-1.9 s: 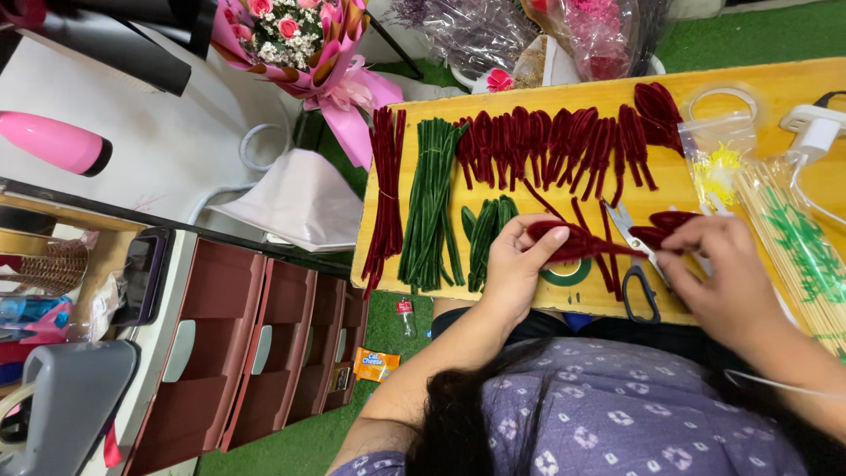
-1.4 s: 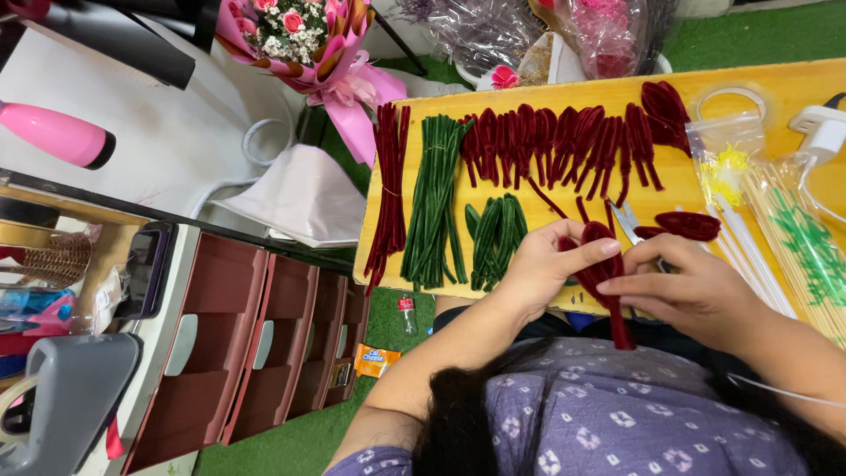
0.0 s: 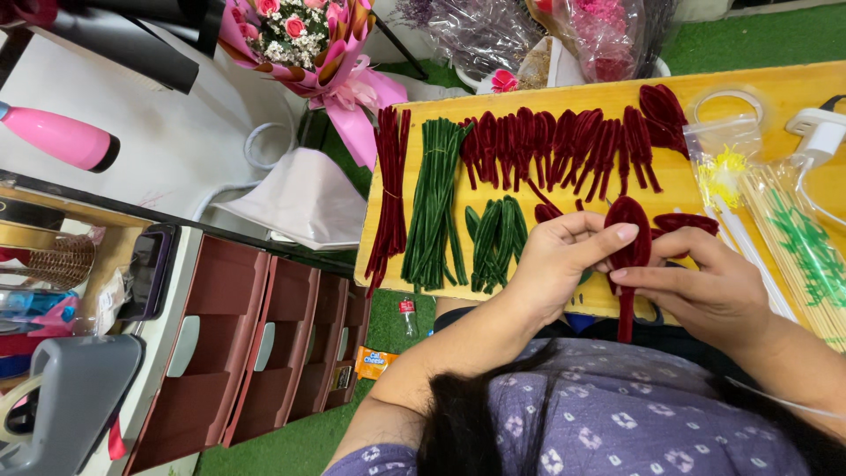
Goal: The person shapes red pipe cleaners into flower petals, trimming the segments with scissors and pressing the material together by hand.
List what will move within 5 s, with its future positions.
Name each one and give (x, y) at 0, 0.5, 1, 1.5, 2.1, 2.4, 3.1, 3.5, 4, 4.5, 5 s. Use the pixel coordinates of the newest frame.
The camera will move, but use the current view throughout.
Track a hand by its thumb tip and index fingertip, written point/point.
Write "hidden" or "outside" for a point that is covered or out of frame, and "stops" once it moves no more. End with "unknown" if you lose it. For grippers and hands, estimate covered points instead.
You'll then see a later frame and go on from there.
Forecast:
red pipe cleaner petal: (628, 238) (631, 238) (623, 231) (617, 233) (606, 227) (615, 235) (629, 240) (625, 240) (641, 235) (648, 252) (650, 252)
left hand: (629, 231)/(618, 241) (627, 225)/(636, 227) (619, 219)/(618, 213) (621, 234)/(626, 224) (602, 214)/(601, 206) (609, 222)/(610, 212) (624, 244)/(621, 232) (617, 238)/(627, 203) (610, 261)/(606, 233) (611, 266)/(621, 251) (613, 267)/(625, 251)
right hand: (635, 282)/(621, 271) (636, 282)/(622, 270) (636, 262)/(625, 251) (626, 246)/(623, 238) (611, 262)/(627, 236) (617, 273)/(675, 218) (632, 256)/(639, 228) (657, 245)/(658, 211) (668, 228)/(676, 208) (679, 250)/(667, 225) (683, 248)/(666, 223)

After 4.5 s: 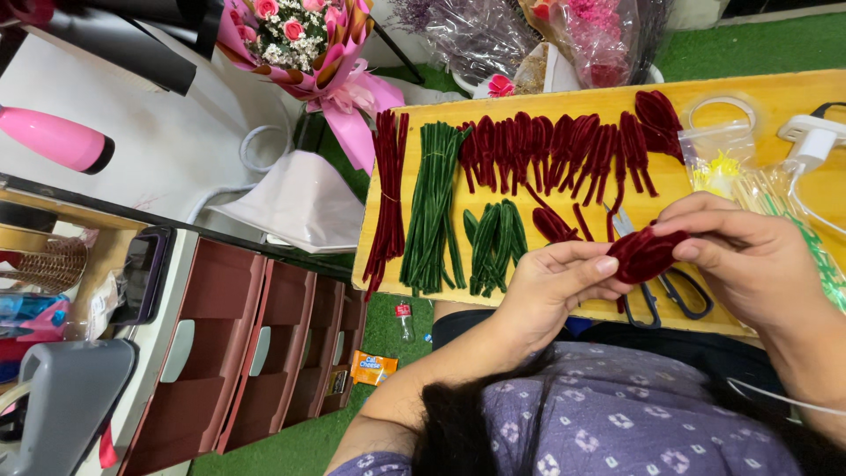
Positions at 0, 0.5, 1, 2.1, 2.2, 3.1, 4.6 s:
red pipe cleaner petal: (645, 254) (648, 254) (638, 251) (612, 224) (614, 224) (643, 264) (616, 221)
left hand: (609, 268)/(619, 253) (611, 269)/(623, 253) (607, 257)/(629, 259) (607, 257)/(597, 244) (607, 253)/(601, 250) (620, 284)/(621, 273) (608, 258)/(595, 244)
right hand: (676, 252)/(664, 228) (680, 250)/(663, 226) (669, 245)/(648, 222) (629, 249)/(634, 239) (629, 251)/(636, 241) (663, 251)/(646, 228) (629, 255)/(631, 240)

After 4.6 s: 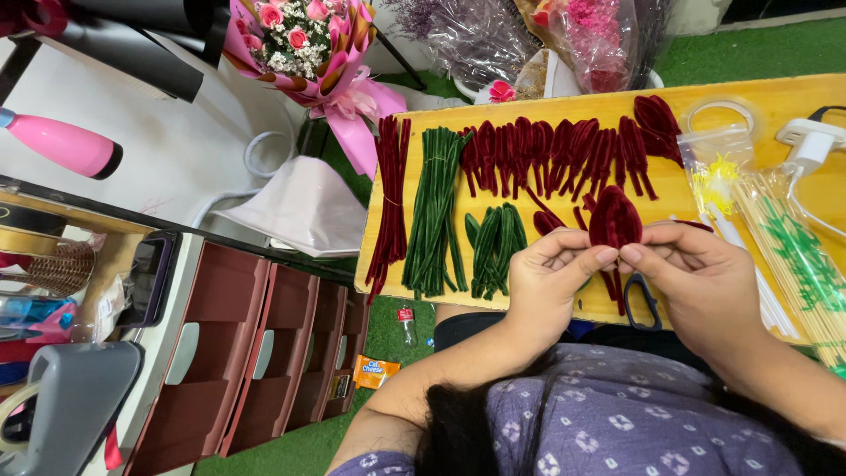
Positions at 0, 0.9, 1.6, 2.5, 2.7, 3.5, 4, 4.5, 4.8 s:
red pipe cleaner petal: (615, 222) (631, 216) (639, 218) (624, 237) (613, 240) (615, 236) (605, 232) stops
left hand: (607, 259)/(594, 244) (615, 251)/(610, 233) (624, 254)/(612, 241) (605, 242)/(638, 237) (604, 235)/(620, 215) (610, 240)/(617, 224) (596, 232)/(608, 217) (590, 222)/(603, 216) (593, 226)/(609, 221)
right hand: (628, 256)/(630, 241) (638, 249)/(644, 228) (651, 252)/(654, 240) (648, 253)/(645, 245) (631, 266)/(636, 251) (614, 267)/(618, 252) (609, 264)/(610, 245) (604, 264)/(617, 241) (610, 260)/(626, 248)

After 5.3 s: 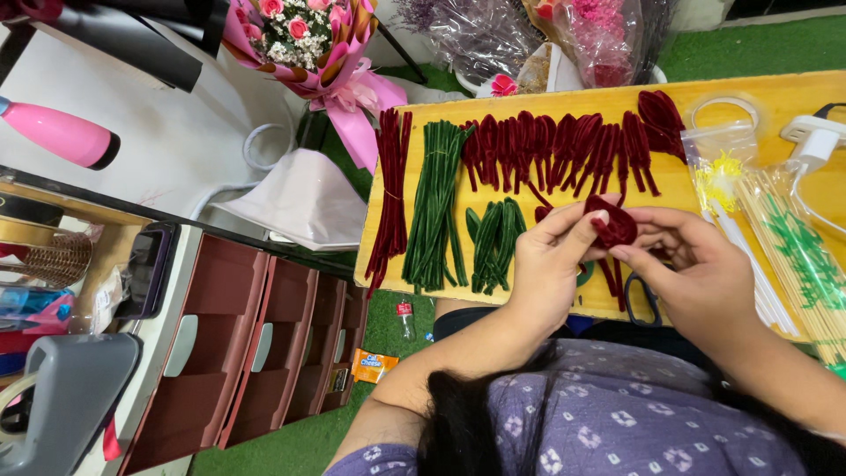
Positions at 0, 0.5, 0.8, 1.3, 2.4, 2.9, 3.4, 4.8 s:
red pipe cleaner petal: (611, 223) (625, 220) (629, 214) (639, 199) (630, 227) (616, 216) (617, 219) (579, 210)
left hand: (598, 216)/(611, 202) (608, 237)/(600, 219) (613, 238)/(603, 221) (622, 220)/(614, 205) (606, 243)/(611, 225) (604, 252)/(596, 230) (606, 253)/(599, 241) (562, 224)/(587, 221)
right hand: (618, 255)/(630, 213) (636, 245)/(645, 227) (640, 234)/(649, 220) (642, 216)/(649, 212) (654, 217)/(662, 214) (632, 248)/(636, 235) (635, 250)/(630, 235) (625, 308)/(647, 297)

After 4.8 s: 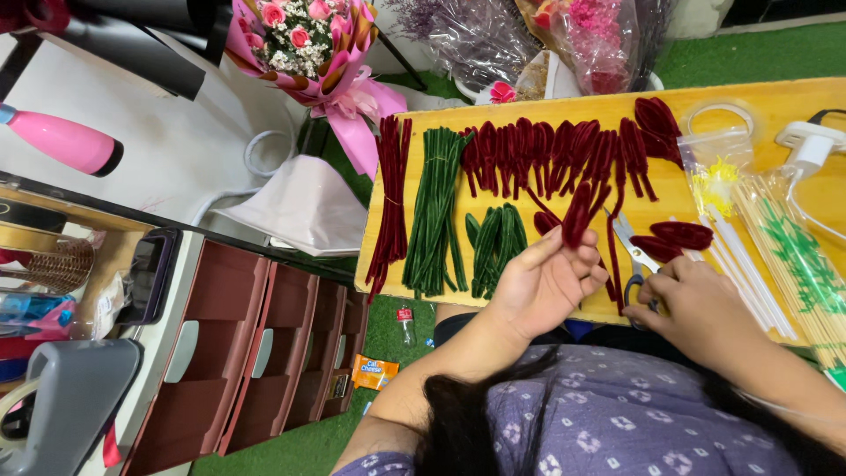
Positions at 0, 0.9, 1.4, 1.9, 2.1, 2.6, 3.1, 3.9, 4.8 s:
red pipe cleaner petal: (579, 216) (583, 223) (581, 228) (562, 228) (559, 228) (549, 222) (572, 223) (586, 236) (570, 232)
dark-handled scissors: (640, 259) (640, 259) (639, 262) (642, 263) (640, 266) (643, 270) (618, 285) (617, 282) (633, 266)
left hand: (562, 230)/(587, 226) (553, 228)/(575, 209) (564, 238)/(562, 234) (549, 239)/(546, 230) (548, 236)/(548, 224) (538, 229)/(535, 221) (554, 236)/(550, 220) (567, 245)/(567, 230) (557, 240)/(550, 229)
right hand: (626, 313)/(647, 303) (634, 289)/(649, 269) (639, 302)/(673, 296) (642, 310)/(685, 288) (650, 318)/(690, 293) (661, 316)/(677, 308) (631, 346)/(652, 318) (630, 323)/(645, 323) (646, 312)/(671, 292)

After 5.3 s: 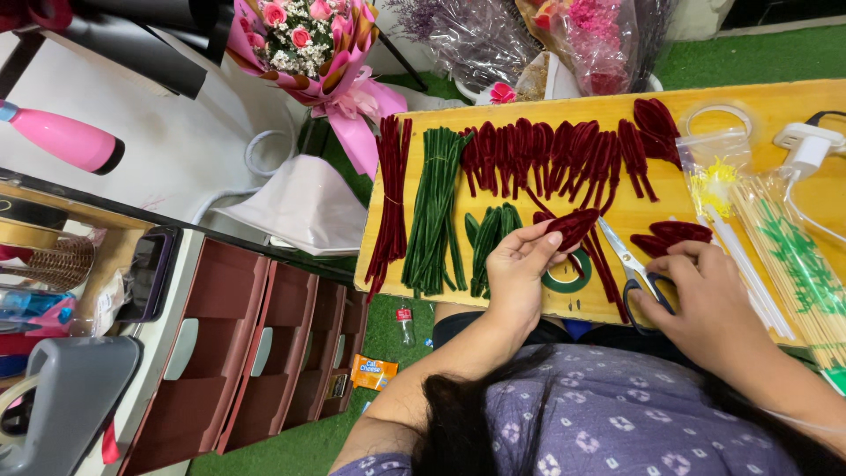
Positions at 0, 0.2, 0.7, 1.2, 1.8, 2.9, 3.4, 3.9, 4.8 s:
red pipe cleaner petal: (572, 229) (585, 229) (613, 238) (637, 210) (646, 183) (638, 213) (648, 218) stops
left hand: (557, 238)/(550, 224) (569, 243)/(565, 228) (599, 252)/(589, 238) (622, 225)/(610, 218) (624, 211)/(620, 190) (617, 248)/(610, 228) (630, 260)/(617, 242) (633, 262)/(623, 248) (631, 261)/(618, 250)
right hand: (637, 295)/(653, 268) (624, 276)/(624, 249) (628, 258)/(637, 239) (642, 223)/(665, 219) (689, 210)/(696, 174) (655, 252)/(656, 232) (650, 269)/(662, 237) (661, 258)/(659, 243) (653, 261)/(653, 244)

